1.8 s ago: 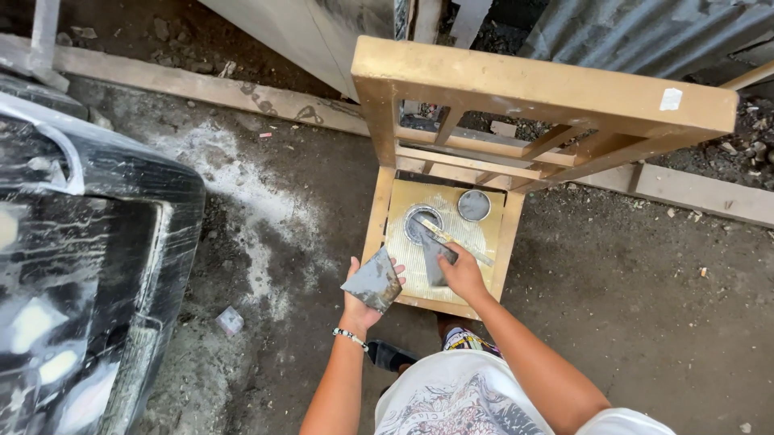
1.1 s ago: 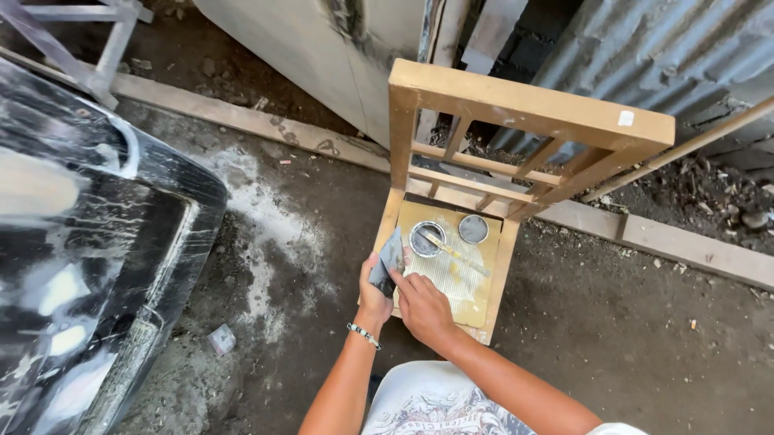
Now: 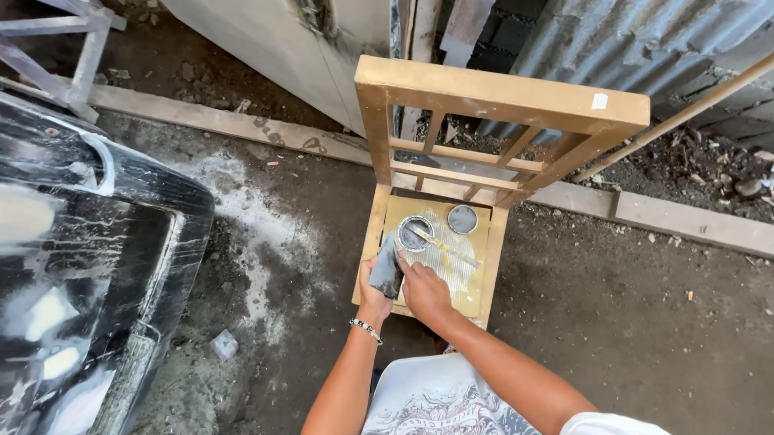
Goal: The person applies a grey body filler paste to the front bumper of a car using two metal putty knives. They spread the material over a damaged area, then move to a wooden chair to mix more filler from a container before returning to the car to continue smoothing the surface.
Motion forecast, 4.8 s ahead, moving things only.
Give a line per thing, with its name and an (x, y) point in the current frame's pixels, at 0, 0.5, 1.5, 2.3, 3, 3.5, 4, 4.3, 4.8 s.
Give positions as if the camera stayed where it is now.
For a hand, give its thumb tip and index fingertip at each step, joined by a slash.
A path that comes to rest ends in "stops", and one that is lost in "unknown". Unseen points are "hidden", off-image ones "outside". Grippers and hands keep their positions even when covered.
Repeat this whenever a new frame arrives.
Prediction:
triangular metal putty knife: (386, 268) (388, 263) (367, 289) (402, 323) (338, 263) (368, 280) (347, 281) (318, 281) (302, 296)
triangular metal putty knife: hidden hidden (420, 267) (411, 257) (420, 256) (414, 257) (381, 310) (359, 330) (346, 345)
left hand: (372, 258)/(392, 250) (376, 250)/(396, 247) (363, 263)/(385, 268) (403, 272)/(412, 278) (347, 276)/(357, 283) (368, 298)/(371, 292) (377, 322)/(350, 276) (276, 298)/(319, 277) (264, 299)/(311, 262)
right hand: (407, 281)/(399, 257) (420, 260)/(420, 246) (428, 252)/(424, 251) (437, 249)/(424, 255) (439, 265)/(436, 258) (432, 262)/(435, 255) (378, 315)/(369, 295) (349, 333)/(328, 316) (341, 345)/(314, 327)

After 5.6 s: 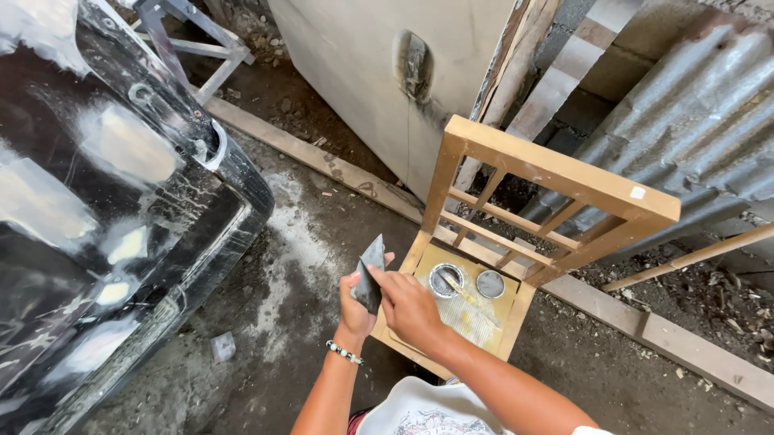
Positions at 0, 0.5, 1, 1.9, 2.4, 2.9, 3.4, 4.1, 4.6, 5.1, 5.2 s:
triangular metal putty knife: (369, 273) (384, 287) (414, 290) (439, 298) (431, 307) (423, 310) (422, 311) (415, 318) stops
left hand: (354, 271)/(383, 252) (373, 279)/(402, 272) (409, 275)/(435, 268) (438, 285)/(453, 278) (427, 292)/(441, 288) (420, 295)/(436, 293) (420, 295)/(436, 293) (412, 302)/(427, 299) stops
right hand: (384, 294)/(371, 267) (398, 303)/(389, 278) (429, 306)/(422, 280) (456, 296)/(457, 274) (472, 302)/(475, 301) (475, 305)/(476, 309) (478, 311)/(478, 315) (475, 304)/(473, 309) (472, 304)/(472, 308) (472, 301)/(470, 304) (473, 300)/(470, 302)

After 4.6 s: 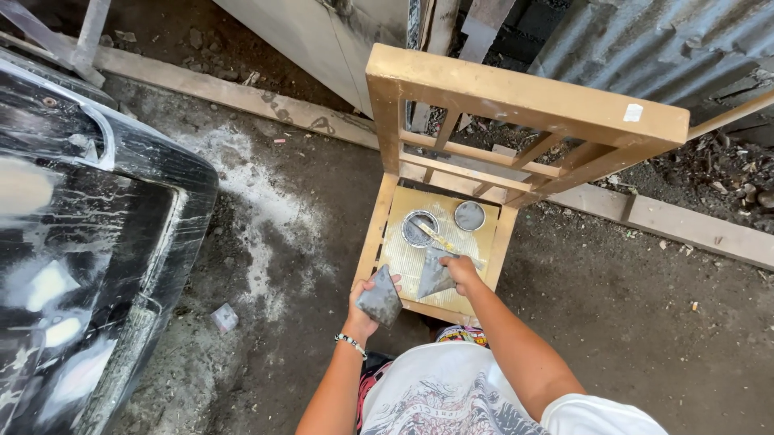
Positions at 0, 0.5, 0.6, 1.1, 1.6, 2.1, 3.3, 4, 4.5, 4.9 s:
triangular metal putty knife: (380, 297) (377, 302) (376, 302) (378, 311) (366, 306) (304, 322) outside outside outside outside
triangular metal putty knife: (434, 273) (430, 267) (431, 268) (413, 279) (408, 293) (325, 390) hidden outside outside outside
left hand: (371, 284)/(390, 268) (366, 288)/(385, 273) (366, 288)/(385, 273) (365, 275)/(376, 270) (344, 284)/(353, 290) (294, 356)/(294, 325) outside outside outside outside
right hand: (440, 258)/(440, 260) (440, 255)/(438, 257) (439, 255)/(437, 256) (422, 265)/(420, 259) (403, 291)/(405, 267) (319, 390)/(298, 373) outside outside outside outside

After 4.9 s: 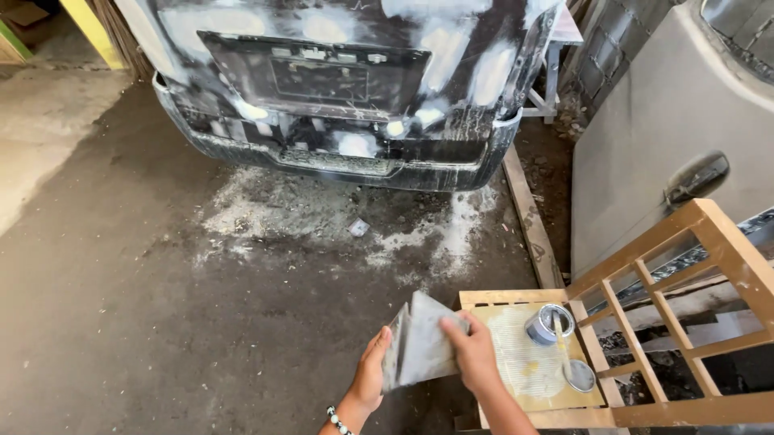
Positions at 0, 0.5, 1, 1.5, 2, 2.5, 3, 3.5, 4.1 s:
triangular metal putty knife: (394, 350) (353, 400) (356, 396) (351, 379) (324, 320) (328, 342) (321, 336) (329, 329) (376, 321)
triangular metal putty knife: (427, 340) (388, 374) (407, 385) (408, 384) (346, 361) (355, 345) hidden hidden hidden
left hand: (384, 329)/(408, 324) (348, 378)/(362, 374) (350, 381)/(356, 371) (347, 367)/(351, 373) (311, 348)/(322, 335) (309, 339)/(311, 339) (306, 328)/(332, 308) (312, 320)/(345, 308) (363, 314)/(390, 310)
right hand: (444, 319)/(443, 323) (401, 334)/(404, 344) (375, 374)/(365, 373) (376, 372)/(365, 378) (347, 376)/(340, 372) (372, 357)/(374, 343) (314, 399)/(307, 371) (333, 376)/(322, 343) (377, 361)/(372, 328)

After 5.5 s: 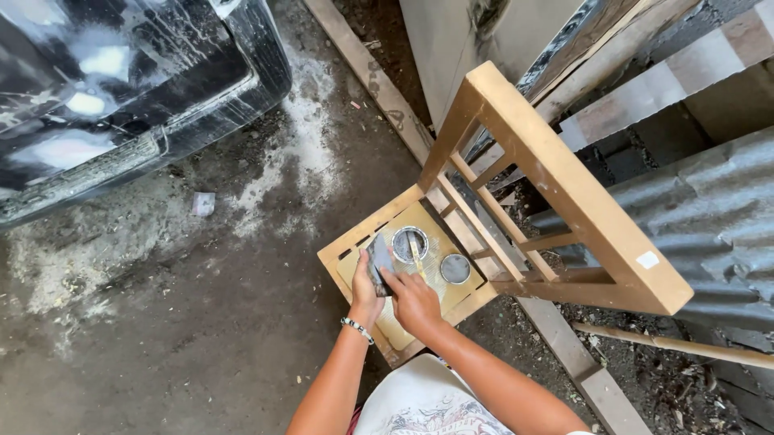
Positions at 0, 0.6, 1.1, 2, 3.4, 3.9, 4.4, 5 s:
triangular metal putty knife: (380, 263) (383, 268) (371, 294) (379, 290) (382, 292) (384, 282) (383, 269) (385, 258)
triangular metal putty knife: hidden (431, 243) (431, 241) (435, 270) (435, 295) (445, 299) (448, 302) (478, 317)
wooden stirring stick: (417, 260) (417, 260) (417, 260) (417, 260) (432, 247) (432, 250) (434, 250) (452, 256)
left hand: (360, 250)/(386, 246) (370, 263)/(376, 261) (355, 291)/(359, 287) (364, 287)/(370, 284) (368, 288)/(373, 285) (368, 276)/(377, 274) (370, 263)/(375, 264) (370, 251)/(378, 257)
right hand: (395, 293)/(381, 269) (431, 236)/(440, 229) (431, 236)/(435, 225) (438, 256)/(438, 246) (436, 255)/(437, 250) (443, 259)/(441, 260) (446, 259)/(442, 257) (475, 266)/(466, 267)

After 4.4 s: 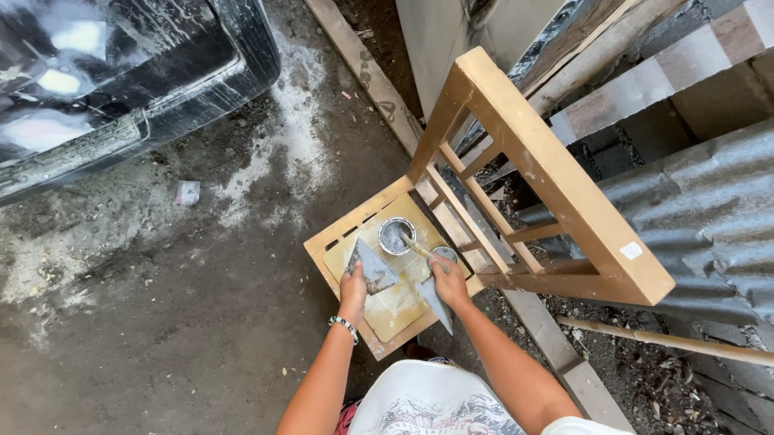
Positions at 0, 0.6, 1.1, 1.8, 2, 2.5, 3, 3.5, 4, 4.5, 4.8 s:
triangular metal putty knife: (371, 268) (374, 258) (378, 253) (381, 254) (382, 253) (381, 246) (375, 249) (365, 257) (324, 303) outside outside
triangular metal putty knife: (435, 302) (465, 317) (445, 335) (437, 342) (438, 333) (447, 333) (447, 339) (431, 291) (403, 357) (241, 422) outside
wooden stirring stick: (422, 250) (440, 256) (420, 275) (414, 281) (416, 273) (421, 271) (416, 271) (411, 246) (429, 271) stops
left hand: (358, 262)/(363, 263) (358, 250)/(367, 257) (363, 244)/(373, 250) (366, 245)/(367, 246) (367, 246)/(371, 247) (363, 240)/(371, 242) (359, 241)/(367, 242) (346, 248)/(355, 251) (298, 298)/(314, 290) outside outside
right hand: (434, 259)/(430, 257) (463, 267)/(454, 267) (442, 292)/(437, 283) (428, 301)/(421, 284) (428, 290)/(424, 276) (436, 288)/(432, 273) (436, 289)/(432, 273) (420, 251)/(424, 247) (402, 336)/(399, 332) (243, 401)/(237, 408) outside

